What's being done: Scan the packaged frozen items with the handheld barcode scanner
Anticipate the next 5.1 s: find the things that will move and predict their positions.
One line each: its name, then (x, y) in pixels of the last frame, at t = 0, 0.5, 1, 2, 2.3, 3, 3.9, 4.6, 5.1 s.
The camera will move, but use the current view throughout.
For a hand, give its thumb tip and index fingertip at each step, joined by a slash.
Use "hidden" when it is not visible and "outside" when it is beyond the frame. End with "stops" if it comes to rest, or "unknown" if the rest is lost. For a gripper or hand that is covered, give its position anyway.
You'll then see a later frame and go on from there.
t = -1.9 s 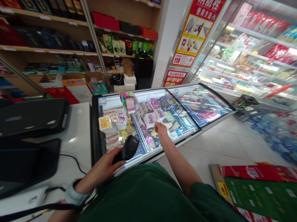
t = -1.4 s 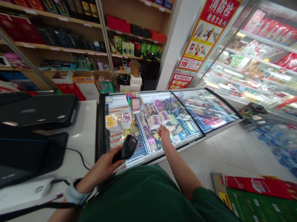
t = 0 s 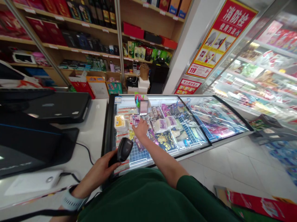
black handheld barcode scanner: (124, 150) (129, 148) (145, 152) (145, 151) (141, 150) (138, 151) (135, 149) (134, 150) (127, 149)
clear box with purple label: (136, 121) (148, 128) (154, 132) (153, 132) (157, 141) (161, 140) (153, 133) stops
left hand: (121, 161)/(121, 150) (126, 160)/(127, 148) (140, 166)/(144, 152) (141, 165)/(144, 153) (137, 163)/(140, 150) (134, 164)/(137, 151) (132, 162)/(134, 151) (132, 162)/(134, 151) (126, 162)/(127, 151)
right hand: (133, 125)/(140, 119) (154, 127)/(150, 131) (162, 133)/(154, 134) (161, 133)/(154, 134) (160, 142)/(160, 144) (166, 142)/(163, 142) (153, 137)/(153, 133) (154, 135)/(154, 133) (137, 123)/(138, 127)

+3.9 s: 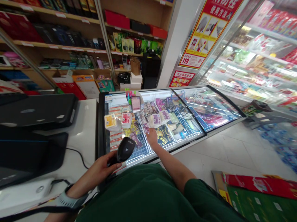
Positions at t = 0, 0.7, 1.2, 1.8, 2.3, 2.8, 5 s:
black handheld barcode scanner: (125, 149) (125, 150) (117, 150) (113, 148) (132, 147) (134, 148) (109, 152)
clear box with red label: (126, 119) (126, 119) (126, 118) (132, 123) (142, 126) (143, 127) (148, 128)
left hand: (122, 163)/(125, 150) (122, 163)/(125, 150) (115, 164)/(117, 152) (112, 162)/(114, 152) (129, 161)/(132, 149) (131, 162)/(134, 151) (107, 166)/(110, 156)
right hand: (147, 133)/(147, 130) (148, 132)/(148, 129) (129, 121)/(130, 125) (137, 123)/(137, 125) (148, 128)/(147, 129) (150, 130)/(149, 131) unknown

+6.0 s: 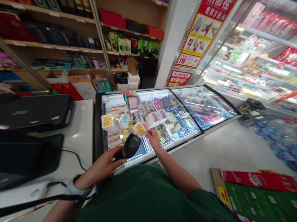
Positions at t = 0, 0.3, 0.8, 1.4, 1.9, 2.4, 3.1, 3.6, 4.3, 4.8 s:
black handheld barcode scanner: (131, 146) (134, 147) (132, 147) (127, 150) (116, 152) (99, 155) (113, 146) (133, 137) (135, 136) (131, 140)
clear box with yellow label: (140, 129) (140, 130) (139, 131) (146, 128) stops
clear box with blue label: (124, 120) (124, 120) (124, 120) (124, 120) (124, 120) (123, 119) (133, 124) (141, 124) (141, 124) (144, 128)
left hand: (127, 160)/(130, 149) (130, 161)/(132, 153) (129, 160)/(130, 154) (123, 163)/(127, 153) (113, 166)/(117, 155) (98, 168)/(101, 158) (111, 159)/(114, 148) (131, 149)/(133, 142) (132, 147)/(135, 139) (129, 151)/(131, 142)
right hand: (146, 132)/(146, 132) (147, 134)/(147, 134) (146, 134)/(146, 134) (149, 129)/(150, 130) (138, 129)/(139, 132) (122, 121)/(124, 124) (138, 126)/(138, 127) (147, 127)/(147, 126) (147, 127)/(147, 126) (148, 130)/(148, 132)

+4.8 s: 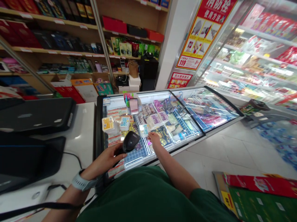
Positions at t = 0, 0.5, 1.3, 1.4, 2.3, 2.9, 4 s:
black handheld barcode scanner: (130, 142) (120, 148) (104, 152) (105, 152) (132, 143) (137, 144) (130, 144)
clear box with blue label: (124, 123) (124, 123) hidden hidden (143, 125) (146, 126) (145, 130)
left hand: (128, 154)/(131, 145) (119, 159)/(122, 150) (104, 164)/(108, 157) (104, 164)/(109, 156) (129, 156)/(132, 145) (134, 157)/(137, 146) (127, 158)/(130, 147)

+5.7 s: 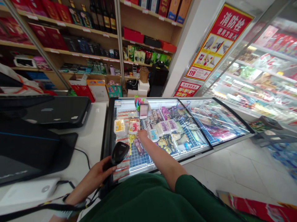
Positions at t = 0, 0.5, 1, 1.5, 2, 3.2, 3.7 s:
black handheld barcode scanner: (120, 153) (126, 154) (136, 153) (141, 152) (141, 152) (135, 155) (130, 155)
clear box with red label: hidden (142, 132) (151, 133) (152, 133) (152, 133) (155, 136) (154, 135)
left hand: (120, 166)/(122, 159) (126, 167)/(128, 159) (135, 168)/(136, 158) (138, 167)/(139, 157) (138, 166)/(140, 156) (134, 171)/(135, 158) (129, 169)/(130, 158)

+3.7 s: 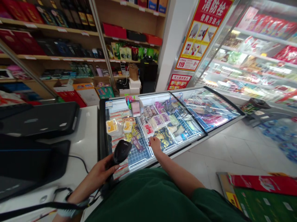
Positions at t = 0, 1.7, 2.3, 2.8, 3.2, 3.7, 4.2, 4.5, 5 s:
black handheld barcode scanner: (122, 151) (112, 154) (123, 151) (131, 151) (130, 150) (131, 150) (130, 150) (127, 152) (125, 153)
clear box with yellow label: (128, 126) (132, 128) (138, 127) (141, 127) (140, 127) (140, 128) (142, 126) (148, 130) (149, 129)
left hand: (121, 165)/(123, 155) (111, 167)/(115, 159) (122, 166)/(125, 156) (127, 166)/(131, 153) (127, 165)/(131, 153) (128, 165)/(131, 155) (127, 165)/(130, 154) (126, 167)/(129, 155) (124, 168)/(126, 156)
right hand: (151, 136)/(149, 140) (135, 130)/(135, 131) (146, 128)/(145, 127) (148, 127)/(147, 126) (148, 127)/(147, 126) (148, 128)/(147, 127) (149, 128)/(149, 127) (153, 130)/(152, 132) (154, 129)/(155, 133)

